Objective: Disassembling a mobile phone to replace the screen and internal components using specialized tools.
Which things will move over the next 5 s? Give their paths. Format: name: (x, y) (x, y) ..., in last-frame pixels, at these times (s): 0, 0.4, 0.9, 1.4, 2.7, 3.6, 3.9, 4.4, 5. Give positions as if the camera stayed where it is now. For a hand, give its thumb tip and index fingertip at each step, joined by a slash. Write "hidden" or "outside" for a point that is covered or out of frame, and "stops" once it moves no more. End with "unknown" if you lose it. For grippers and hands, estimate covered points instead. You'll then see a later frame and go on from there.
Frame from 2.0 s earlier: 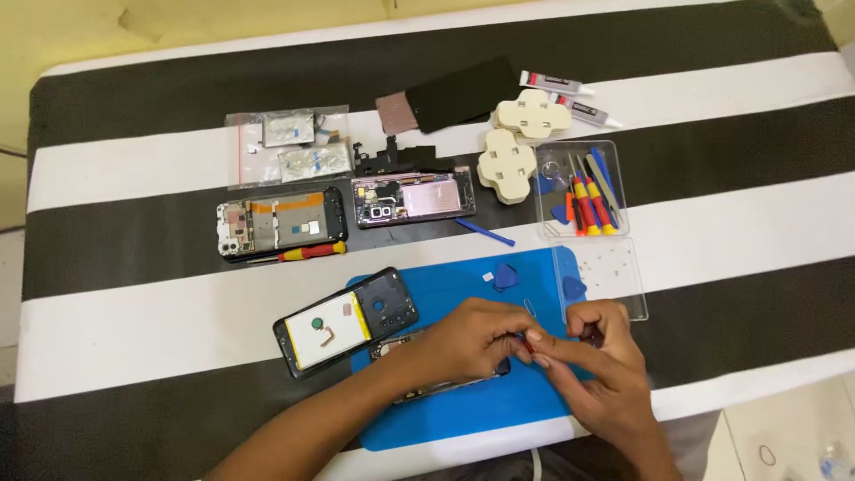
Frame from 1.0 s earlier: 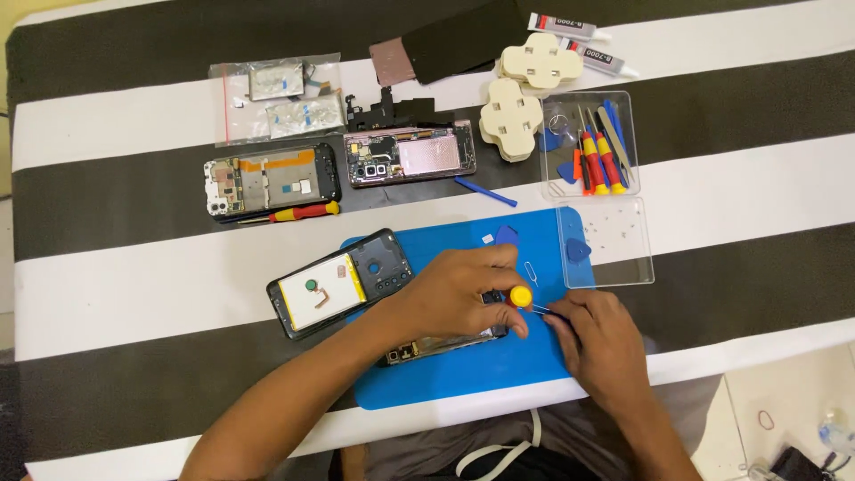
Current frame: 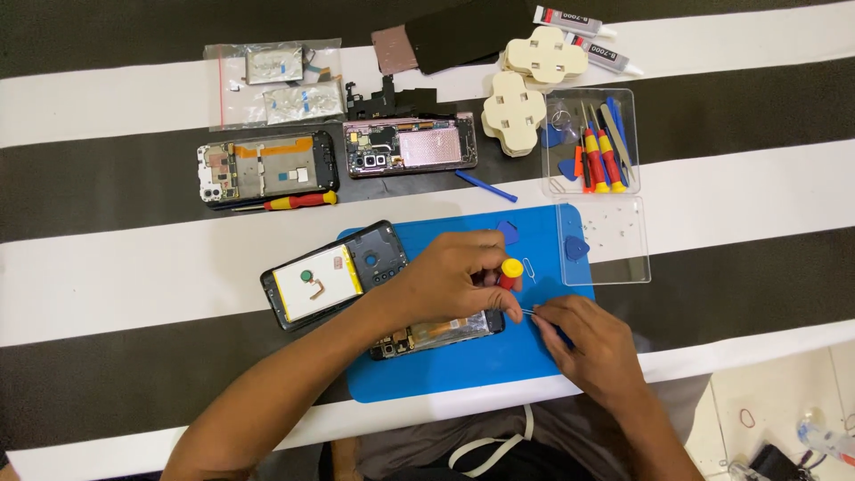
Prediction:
opened black phone body with copper flex cables: (436, 334) (436, 334) (436, 334) (436, 334) (436, 334) (457, 312) stops
red and yellow screwdriver: (509, 274) (510, 273) (508, 271) (510, 273) (501, 262) (581, 330) (555, 338) stops
metal tweezers: (533, 314) (533, 314) (532, 311) (535, 310) (625, 265) (585, 305) (604, 286) stops
left hand: (521, 319)/(490, 293) (522, 319)/(479, 288) (522, 311)/(494, 285) (521, 315)/(496, 285) (517, 303)/(503, 282) (474, 307)/(485, 272) (482, 359)/(475, 268) (481, 351)/(476, 272) (480, 342)/(471, 276)
right hand: (535, 325)/(534, 313) (532, 325)/(535, 312) (534, 316)/(533, 314) (539, 314)/(535, 316) (641, 278)/(640, 269) (607, 318)/(612, 310) (588, 337)/(587, 329) (576, 313)/(576, 299) (523, 262)/(518, 243)

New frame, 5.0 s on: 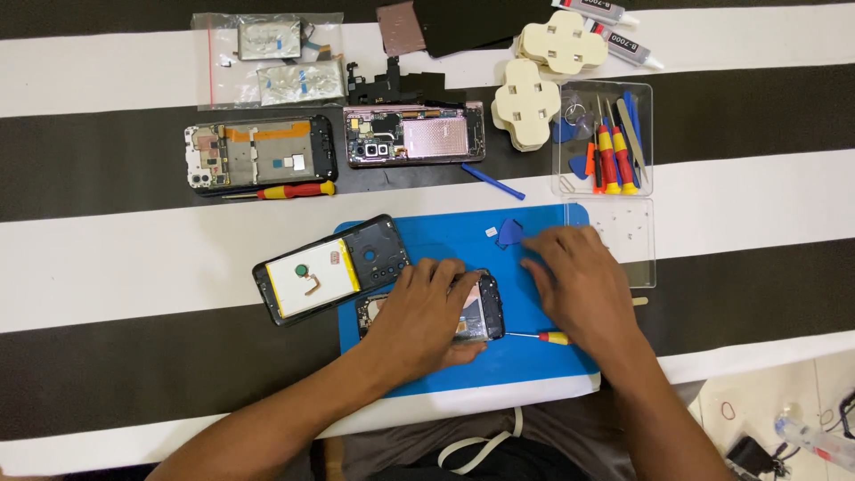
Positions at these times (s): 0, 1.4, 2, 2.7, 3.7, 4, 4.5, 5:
blue triangular pry pick: (510, 232) (523, 312) (520, 299) (515, 299) (501, 306) (493, 309) (480, 316) (485, 314)
right hand: (528, 263)/(524, 244) (518, 316)/(517, 314) (518, 300)/(518, 300) (519, 290)/(510, 300) (505, 305)/(506, 311) (490, 325)/(503, 321) (478, 326)/(488, 332) (479, 328)/(492, 340)

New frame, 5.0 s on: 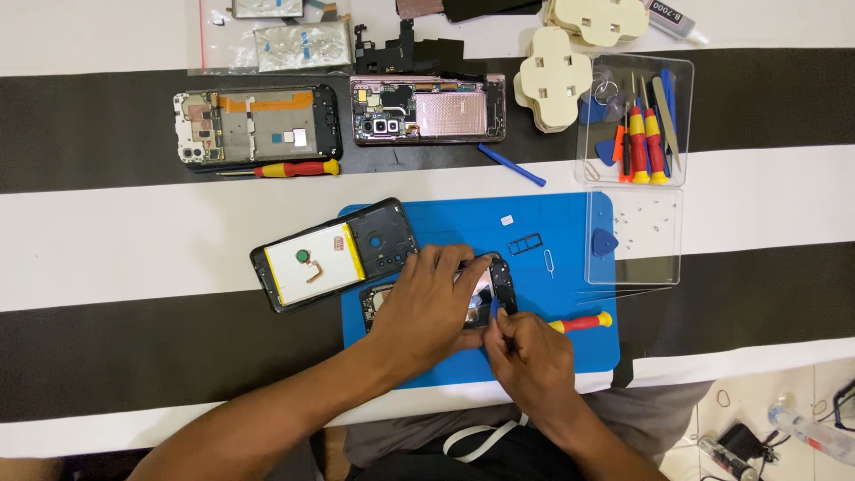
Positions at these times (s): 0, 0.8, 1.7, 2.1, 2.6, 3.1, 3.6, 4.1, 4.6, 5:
opened black phone body with copper flex cables: (464, 293) (464, 293) (462, 294) (462, 292) (464, 293) (464, 300) (466, 312) (484, 298) (466, 303) (448, 324)
red and yellow screwdriver: (572, 323) (572, 323) (572, 323) (572, 323) (572, 323) (572, 323) (572, 323) (572, 323) (572, 323) (551, 326)
blue triangular pry pick: (496, 307) (493, 307) (493, 303) (487, 297) (512, 273) (540, 245) stops
left hand: (489, 330)/(485, 255) (486, 332)/(484, 256) (484, 329)/(484, 257) (474, 317)/(485, 256) (488, 330)/(485, 255) (479, 329)/(471, 259) (476, 314)/(474, 278) (482, 248)/(486, 234) (468, 275)/(522, 250) (436, 262)/(483, 225)
right hand: (489, 321)/(503, 335) (492, 317)/(506, 341) (491, 313)/(507, 343) (488, 311)/(496, 339) (491, 308)/(498, 319) (569, 254)/(576, 212) (503, 353)/(515, 313) (526, 305)/(534, 248) (558, 328)/(563, 295) (549, 328)/(545, 316)

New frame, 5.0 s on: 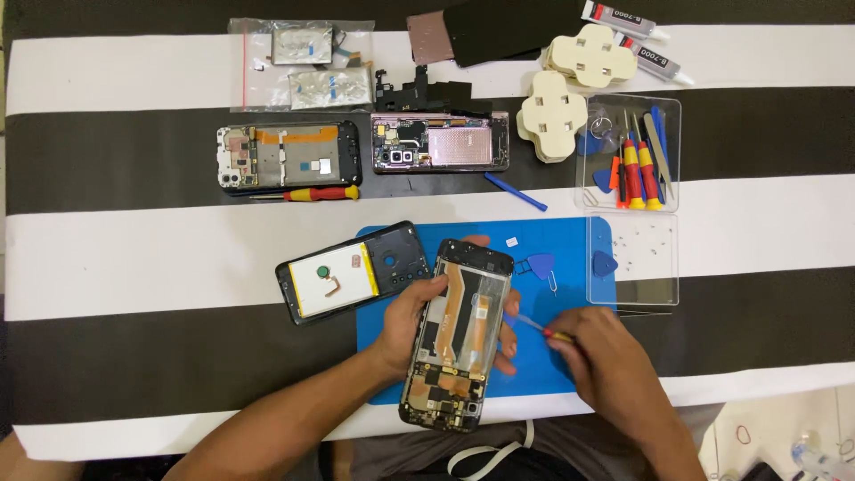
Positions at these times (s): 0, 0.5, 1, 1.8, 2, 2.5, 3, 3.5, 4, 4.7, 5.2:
opened black phone body with copper flex cables: (457, 335) (468, 352) (468, 362) (466, 365) (468, 365) (470, 364) (467, 365) (464, 364) (462, 365) stops
red and yellow screwdriver: (550, 333) (551, 327) (539, 314) (534, 314) (535, 316) (582, 325) (574, 334) (577, 345) (573, 347) (547, 314) (541, 310)
left hand: (447, 277)/(489, 244) (462, 296)/(496, 265) (454, 281)/(499, 273) (465, 305)/(511, 288) (469, 307)/(514, 289) (489, 310)/(523, 294) (474, 299)/(514, 290) (466, 295)/(516, 288) (461, 294)/(518, 289) (457, 291)/(523, 287) (456, 299)/(533, 294)
right hand: (553, 345)/(550, 334) (540, 337)/(532, 310) (527, 329)/(517, 304) (545, 344)/(534, 323) (546, 347)/(536, 327) (549, 329)/(537, 317) (539, 337)/(531, 318) (543, 343)/(538, 325) (540, 341)/(531, 321) (534, 320)/(532, 298) (539, 325)/(533, 296)

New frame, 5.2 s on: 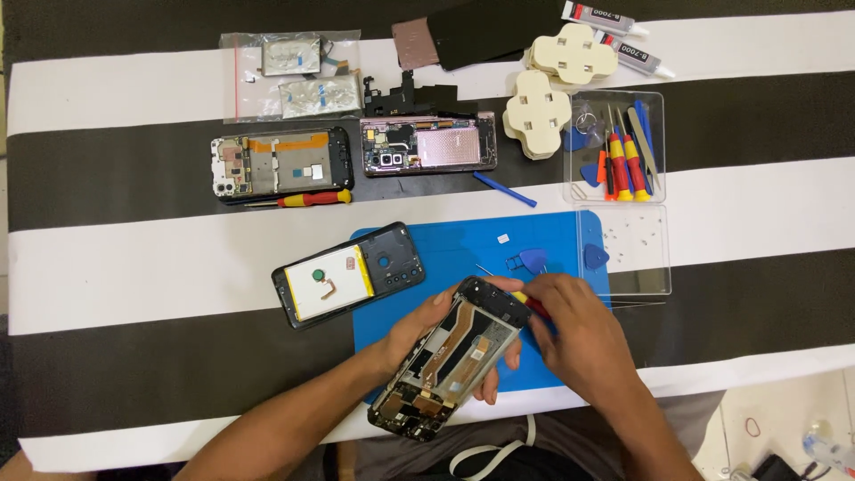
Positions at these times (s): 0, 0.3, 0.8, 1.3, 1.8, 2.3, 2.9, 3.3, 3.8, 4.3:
opened black phone body with copper flex cables: (449, 359) (447, 361) (449, 361) (451, 353) (424, 314) (430, 318) (449, 340) (451, 345) stops
blue triangular pry pick: (533, 261) (533, 261) (533, 261) (533, 261) (533, 261) (534, 261) (498, 284) (486, 279) stops
left hand: (446, 293)/(522, 286) (439, 297)/(519, 290) (439, 309)/(514, 291) (452, 317)/(512, 285) (396, 249)/(451, 221) (401, 243)/(486, 261) (423, 279)/(481, 247) (440, 278)/(494, 257) stops
right hand: (532, 319)/(524, 290) (526, 314)/(523, 289) (525, 314)/(521, 291) (526, 313)/(521, 289) (558, 228)/(554, 214) (535, 271)/(528, 247) (494, 291)/(497, 278) (489, 283)/(493, 267) (482, 290)/(483, 279) (488, 290)/(490, 281)

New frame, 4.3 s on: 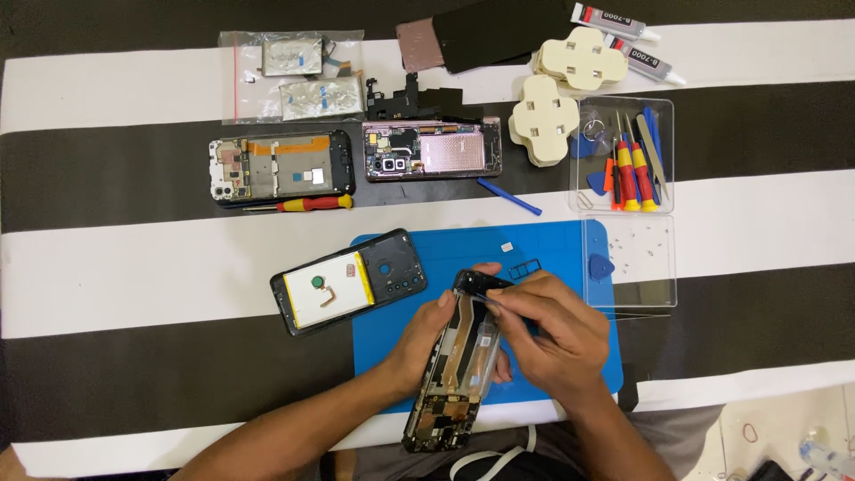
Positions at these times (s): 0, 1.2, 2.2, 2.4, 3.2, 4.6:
blue triangular pry pick: (489, 299) (471, 299) (465, 291) (465, 290) (466, 290) (540, 322)
left hand: (448, 294)/(501, 271) (454, 289)/(492, 267) (450, 285)/(480, 258) (448, 286)/(480, 257) (452, 290)/(473, 256) (419, 315)/(487, 282)
right hand: (492, 305)/(494, 296) (472, 316)/(474, 306) (463, 301)/(469, 307) (466, 304)/(471, 311) (465, 298)/(479, 322) (543, 324)/(557, 318)

